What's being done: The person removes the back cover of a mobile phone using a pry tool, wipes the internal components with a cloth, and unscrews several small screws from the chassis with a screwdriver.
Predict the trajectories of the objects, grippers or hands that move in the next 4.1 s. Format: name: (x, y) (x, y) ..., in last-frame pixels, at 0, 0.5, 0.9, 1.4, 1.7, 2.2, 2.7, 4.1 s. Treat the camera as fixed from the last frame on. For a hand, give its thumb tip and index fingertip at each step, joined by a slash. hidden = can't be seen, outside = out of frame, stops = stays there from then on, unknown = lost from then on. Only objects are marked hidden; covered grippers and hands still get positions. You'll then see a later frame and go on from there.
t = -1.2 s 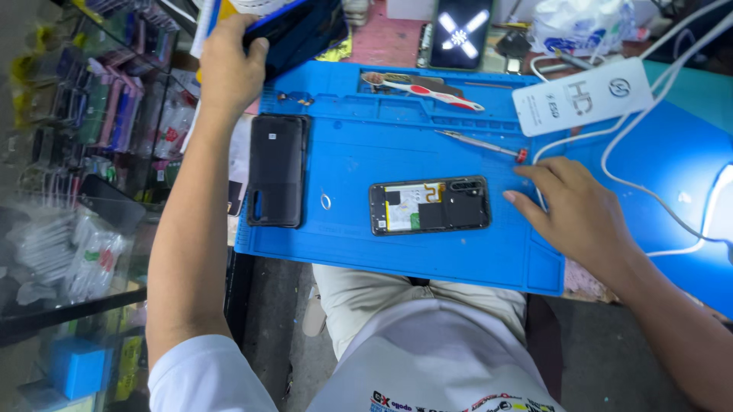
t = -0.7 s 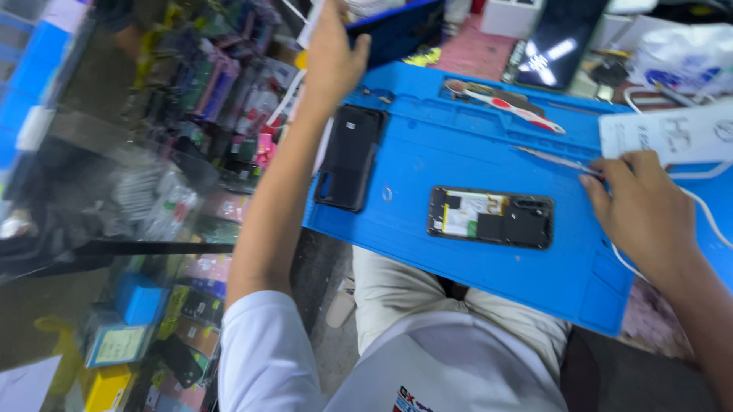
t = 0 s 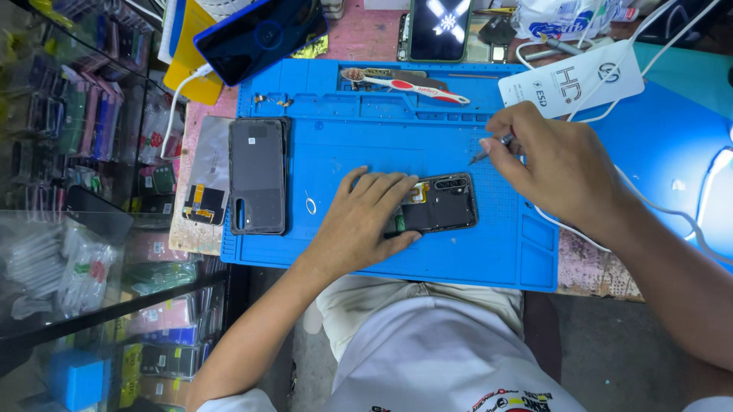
small silver screwdriver with red cap: (495, 148) (482, 158) (481, 158) (480, 159) (477, 167) (477, 168) (485, 166) (523, 160)
left hand: (414, 240)/(412, 179) (415, 241)/(412, 186) (416, 243)/(412, 187) (415, 243)/(412, 187) (418, 240)/(413, 188) (445, 194)/(455, 178) (445, 191)/(450, 180) (382, 121)/(376, 110)
right hand: (484, 147)/(500, 125) (470, 160)/(485, 136) (471, 158)/(486, 132) (469, 166)/(481, 141) (468, 181)/(468, 154) (474, 181)/(474, 154) (486, 176)/(489, 155) (519, 158)/(543, 154)

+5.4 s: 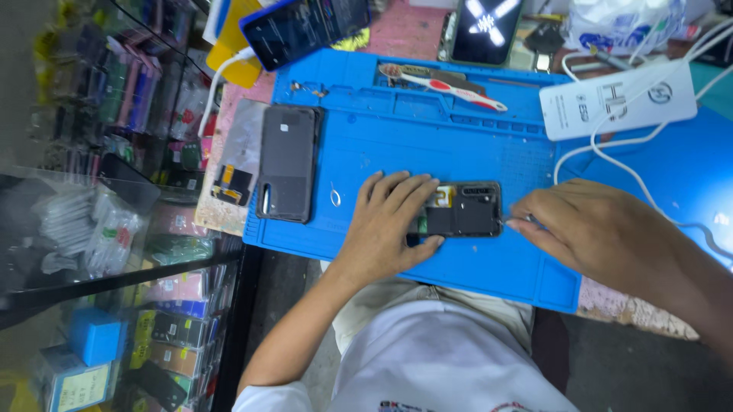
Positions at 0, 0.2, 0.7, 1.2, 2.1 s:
small silver screwdriver with red cap: (525, 219) (511, 220) (520, 211) (526, 213) (534, 206)
left hand: (437, 244)/(435, 182) (438, 244)/(433, 182) (440, 239)/(434, 178) (442, 241)/(437, 181) (469, 243)/(468, 196)
right hand: (515, 238)/(524, 217) (513, 227)/(505, 198) (519, 224)/(513, 195) (529, 218)/(522, 193) (532, 225)/(543, 210)

